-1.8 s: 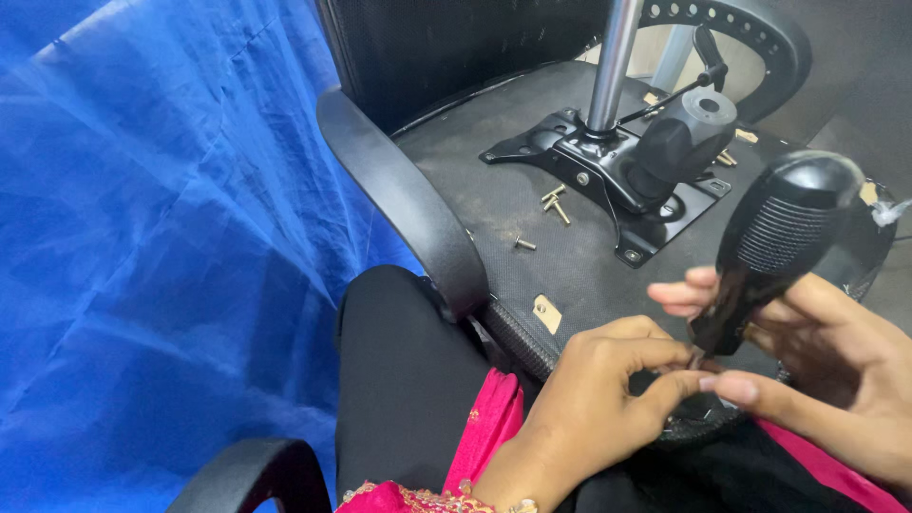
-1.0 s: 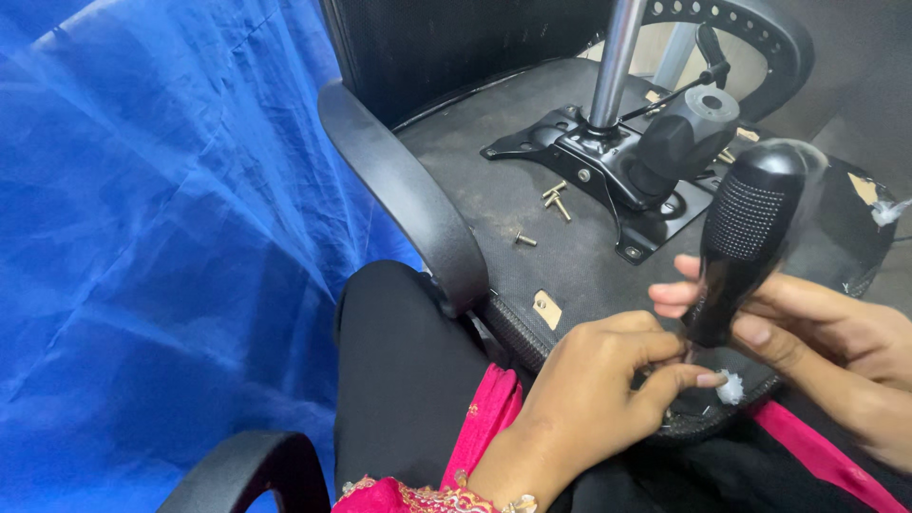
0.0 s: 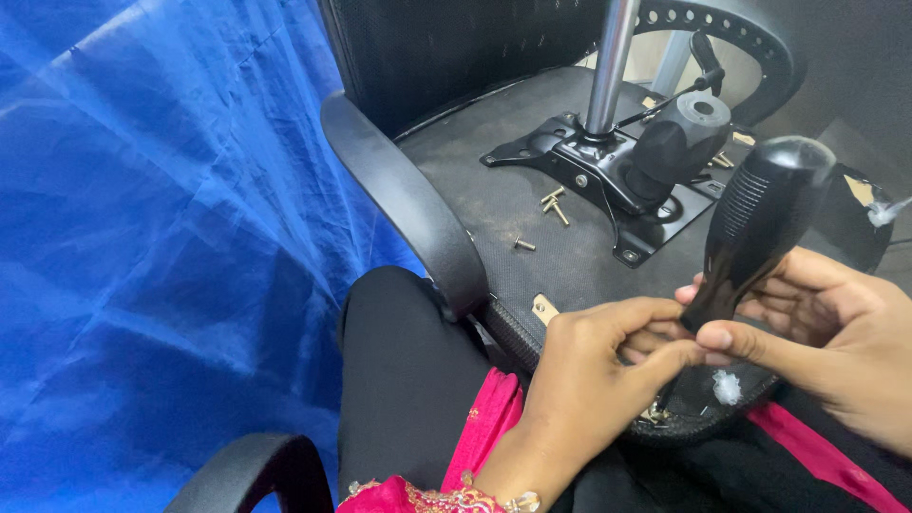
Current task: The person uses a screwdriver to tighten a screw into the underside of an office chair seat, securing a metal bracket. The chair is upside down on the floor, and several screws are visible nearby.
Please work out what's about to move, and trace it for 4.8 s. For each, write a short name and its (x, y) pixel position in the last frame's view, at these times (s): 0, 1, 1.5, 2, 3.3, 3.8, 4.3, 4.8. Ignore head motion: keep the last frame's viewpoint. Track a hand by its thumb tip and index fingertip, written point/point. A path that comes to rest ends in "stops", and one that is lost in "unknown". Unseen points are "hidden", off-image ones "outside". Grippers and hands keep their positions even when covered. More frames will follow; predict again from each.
black-handled screwdriver: (741, 256) (725, 246) (751, 259) (737, 257) (739, 257) (746, 257) (727, 254) (734, 255)
left hand: (694, 343)/(686, 298) (706, 344)/(706, 318) (709, 349)/(703, 322) (698, 353)/(698, 327) (705, 354)/(707, 325) (705, 348)/(699, 313) (699, 351)/(698, 325) (704, 359)/(711, 332)
right hand: (714, 335)/(702, 281) (753, 311)/(710, 239) (715, 343)/(710, 270) (733, 323)/(721, 273) (750, 310)/(712, 263) (721, 339)/(707, 270) (728, 323)/(701, 268) (742, 321)/(701, 261)

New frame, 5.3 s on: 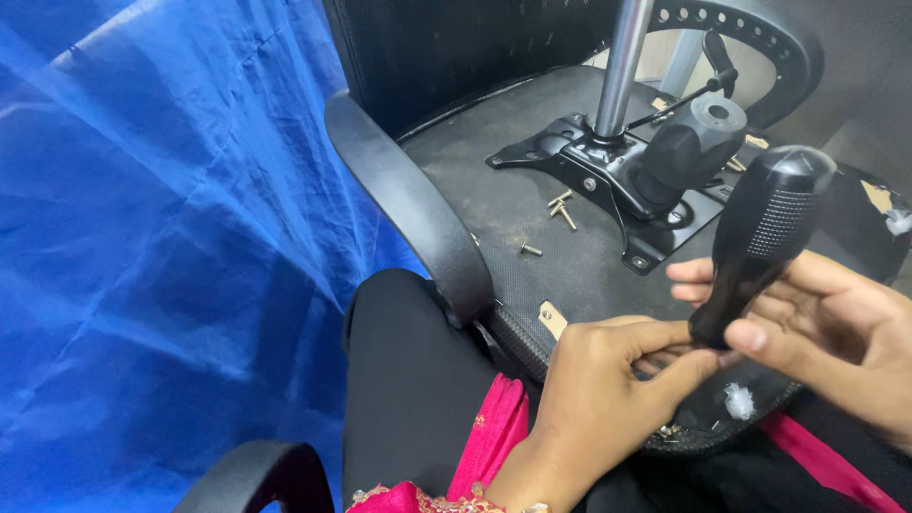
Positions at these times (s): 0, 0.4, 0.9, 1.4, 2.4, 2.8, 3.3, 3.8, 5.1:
black-handled screwdriver: (747, 264) (741, 267) (749, 263) (749, 269) (763, 284) (750, 294) (750, 285) (785, 300) (736, 298)
left hand: (718, 358)/(713, 328) (721, 360)/(712, 328) (719, 361)/(718, 338) (719, 367)/(707, 347) (715, 371)/(698, 372) (706, 382)/(700, 379) (716, 379)/(699, 366) (725, 385)/(704, 392) (705, 395)/(683, 384)
right hand: (740, 329)/(706, 271) (722, 348)/(713, 269) (726, 335)/(695, 274) (727, 344)/(711, 278) (695, 355)/(714, 295) (737, 351)/(693, 287) (702, 379)/(700, 309) (739, 374)/(721, 314) (686, 388)/(692, 306)

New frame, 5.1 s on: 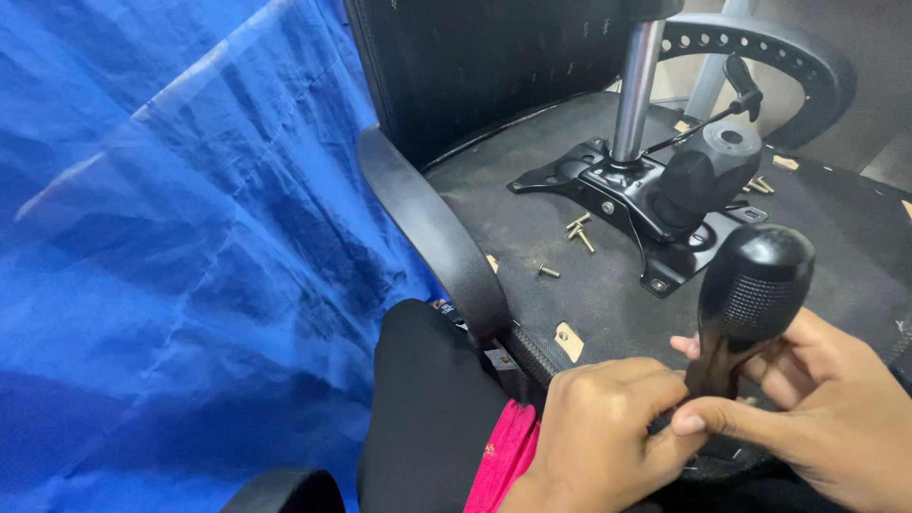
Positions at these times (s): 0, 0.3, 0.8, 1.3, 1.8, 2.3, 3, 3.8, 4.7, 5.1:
black-handled screwdriver: (741, 319) (699, 313) (752, 315) (741, 311) (785, 321) (738, 305) (742, 291) (737, 282) (730, 282) (753, 284)
left hand: (708, 414)/(688, 403) (706, 400)/(683, 402) (715, 402)/(701, 386) (718, 404)/(685, 397) (718, 405)/(683, 411) (708, 392)/(696, 393) (719, 384)/(705, 375) (722, 375)/(706, 354) (690, 365)/(687, 368) (693, 377)/(687, 353)
right hand: (696, 408)/(702, 326) (729, 367)/(689, 321) (696, 404)/(715, 329) (735, 371)/(701, 311) (691, 401)/(702, 359) (716, 380)/(686, 335) (737, 358)/(699, 321) (749, 344)/(719, 276) (718, 364)/(686, 310) (717, 384)/(705, 323)

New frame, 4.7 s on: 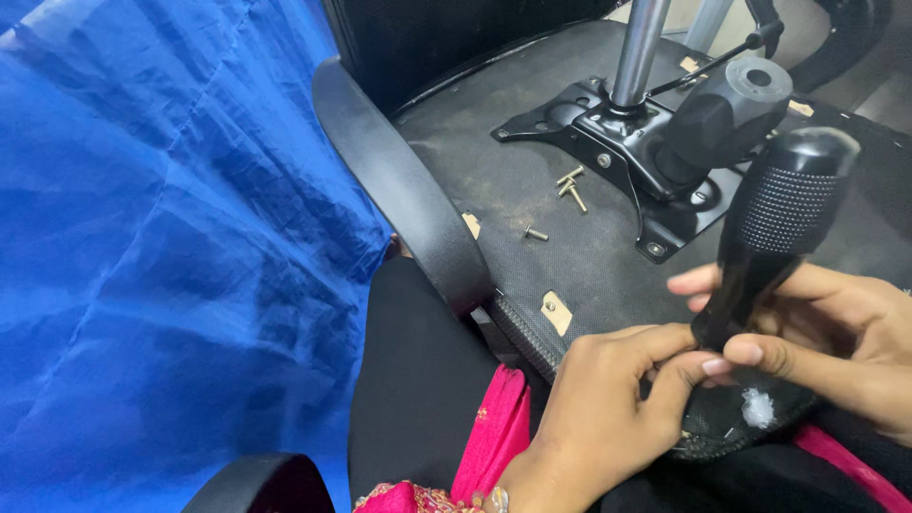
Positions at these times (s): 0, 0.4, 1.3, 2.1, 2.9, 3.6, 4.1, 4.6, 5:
black-handled screwdriver: (764, 252) (793, 256) (799, 255) (770, 256) (790, 262) (762, 288) (779, 262) (774, 261) (770, 250)
left hand: (716, 353)/(709, 354) (717, 367)/(710, 338) (738, 388)/(721, 354) (738, 378)/(725, 360) (722, 376)/(709, 364) (713, 394)/(724, 366) (725, 387)/(736, 379) (716, 385)/(733, 376) (721, 366)/(732, 357)
right hand: (736, 342)/(701, 280) (733, 365)/(724, 297) (756, 323)/(763, 255) (755, 330)/(715, 264) (746, 344)/(722, 273) (746, 368)/(733, 297) (760, 339)/(715, 293) (749, 340)/(728, 288) (727, 337)/(727, 288)

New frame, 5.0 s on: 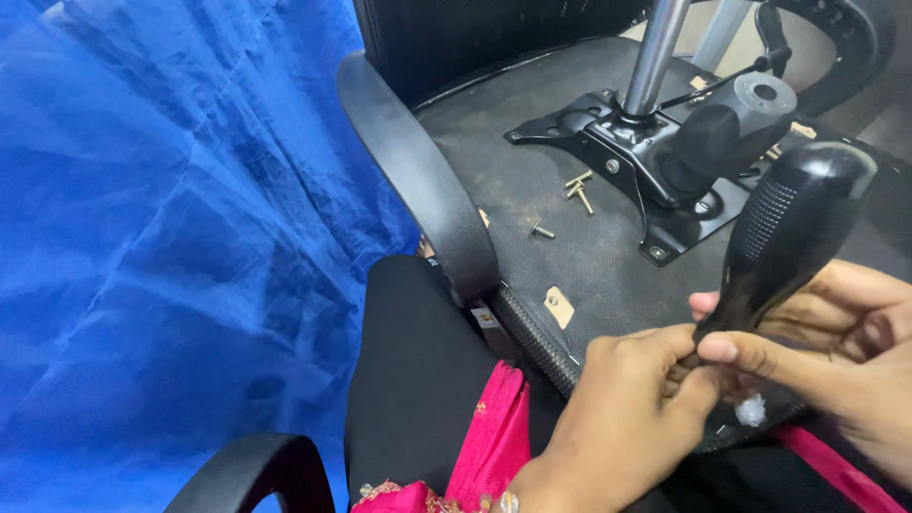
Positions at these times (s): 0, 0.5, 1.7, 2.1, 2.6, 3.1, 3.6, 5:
black-handled screwdriver: (772, 259) (818, 294) (829, 279) (823, 279) (862, 294) (864, 286) (832, 288) (818, 328)
left hand: (723, 365)/(734, 358) (737, 406)/(753, 396) (734, 398)/(751, 412) (734, 395)/(750, 405) (767, 398)/(777, 362) (839, 388)/(822, 389) (814, 395)/(795, 352) (778, 422)/(740, 377)
right hand: (728, 343)/(730, 297) (855, 363)/(769, 237) (898, 222)/(878, 330) (877, 275)/(881, 306) (906, 238)/(867, 276) outside (897, 130)/outside (907, 161)/(897, 309)

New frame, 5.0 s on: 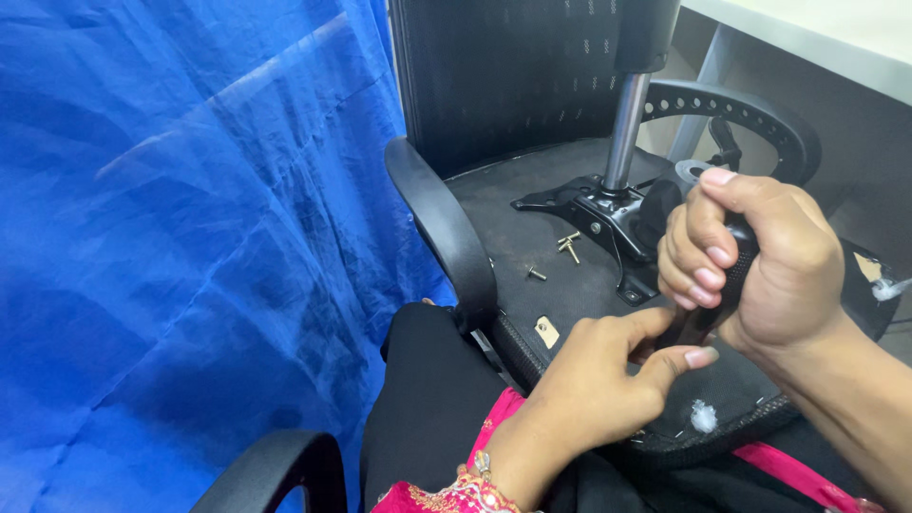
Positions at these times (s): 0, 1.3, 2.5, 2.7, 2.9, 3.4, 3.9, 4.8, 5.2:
black-handled screwdriver: (712, 285) (660, 266) (661, 288) (665, 288) (672, 291) (648, 302) (632, 271) (642, 276) (640, 285)
left hand: (701, 359)/(680, 342) (652, 330)/(659, 318) (650, 365)/(660, 340) (655, 366)/(660, 341) (648, 370)/(648, 347) (687, 367)/(650, 391) (657, 301)/(648, 327) (660, 301)/(657, 329) (664, 313)/(667, 317)
right hand: (730, 176)/(741, 258) (658, 188)/(714, 252) (652, 216)/(712, 282) (669, 204)/(705, 277) (678, 200)/(688, 277) (600, 229)/(615, 316) (606, 164)/(670, 240) (607, 173)/(670, 243) (610, 206)/(687, 276)

